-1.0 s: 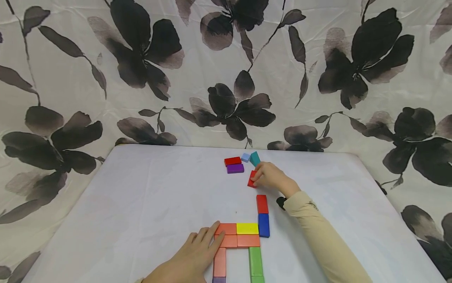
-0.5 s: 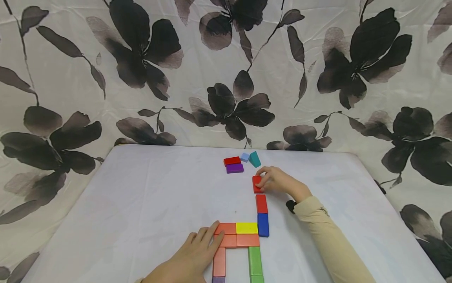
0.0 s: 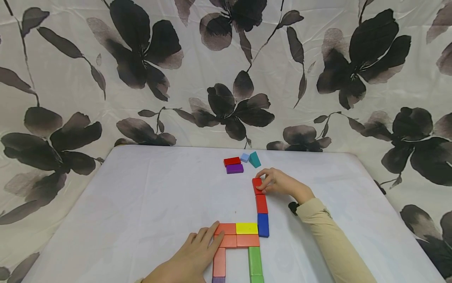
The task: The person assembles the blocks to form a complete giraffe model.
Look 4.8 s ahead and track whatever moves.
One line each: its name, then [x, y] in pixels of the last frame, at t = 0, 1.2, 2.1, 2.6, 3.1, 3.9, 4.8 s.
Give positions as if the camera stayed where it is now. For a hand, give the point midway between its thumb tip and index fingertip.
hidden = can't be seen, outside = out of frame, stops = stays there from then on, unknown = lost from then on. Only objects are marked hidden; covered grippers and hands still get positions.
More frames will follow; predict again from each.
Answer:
right hand: [252, 190] [247, 186] [248, 186] [249, 184] [250, 182] [246, 168] [230, 172]

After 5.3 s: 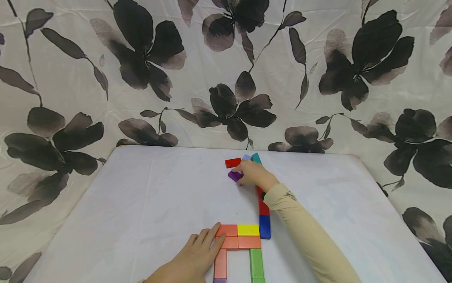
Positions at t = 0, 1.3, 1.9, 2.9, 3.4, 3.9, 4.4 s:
purple rectangular block: [236, 177] [247, 173] [254, 171] [257, 171] [262, 171] stops
right hand: [228, 177] [238, 173] [244, 171] [248, 168] [253, 169] stops

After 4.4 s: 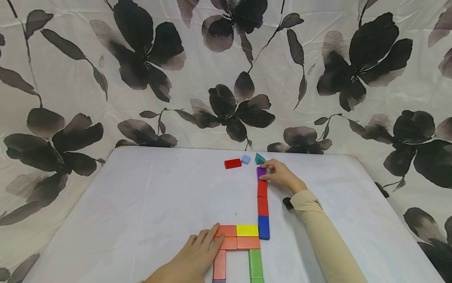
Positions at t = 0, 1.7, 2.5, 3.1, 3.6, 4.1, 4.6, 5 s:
small light blue cube: [246, 160] [246, 160] [246, 160] [246, 160] [246, 159] [247, 162] [257, 163] [260, 164]
right hand: [254, 172] [253, 172] [253, 171] [253, 162] [242, 158] [240, 162] [251, 160] [254, 162]

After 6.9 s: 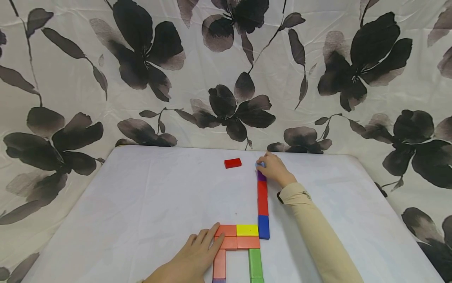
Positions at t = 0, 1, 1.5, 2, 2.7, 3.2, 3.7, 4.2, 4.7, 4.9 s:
teal triangular block: hidden hidden hidden hidden [276, 164] [278, 170] [278, 177] [283, 176] [280, 173] [277, 170]
right hand: [251, 165] [253, 163] [255, 163] [256, 160] [267, 162] [266, 163] [271, 169] [272, 174] [272, 170] [270, 167]

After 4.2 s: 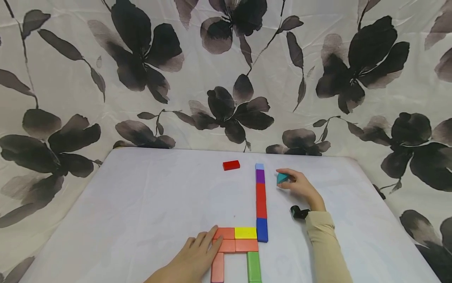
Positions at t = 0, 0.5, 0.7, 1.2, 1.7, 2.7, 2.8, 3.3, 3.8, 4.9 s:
teal triangular block: [282, 178] [279, 175] [276, 172] [272, 168] stops
right hand: [271, 176] [270, 172] [269, 169] [264, 166] [264, 164] [264, 162] [262, 163] [246, 196] [247, 200] [254, 188]

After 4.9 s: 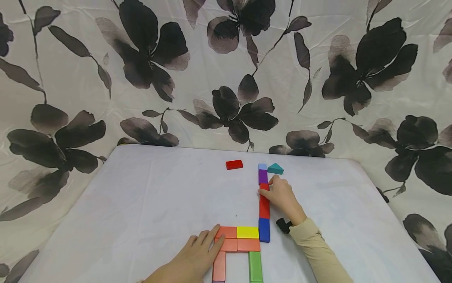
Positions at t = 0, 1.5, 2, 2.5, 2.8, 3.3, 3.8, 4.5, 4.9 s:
right hand: [257, 188] [256, 186] [256, 200] [256, 202] [256, 202] [256, 205] [257, 205] [257, 204] [254, 187]

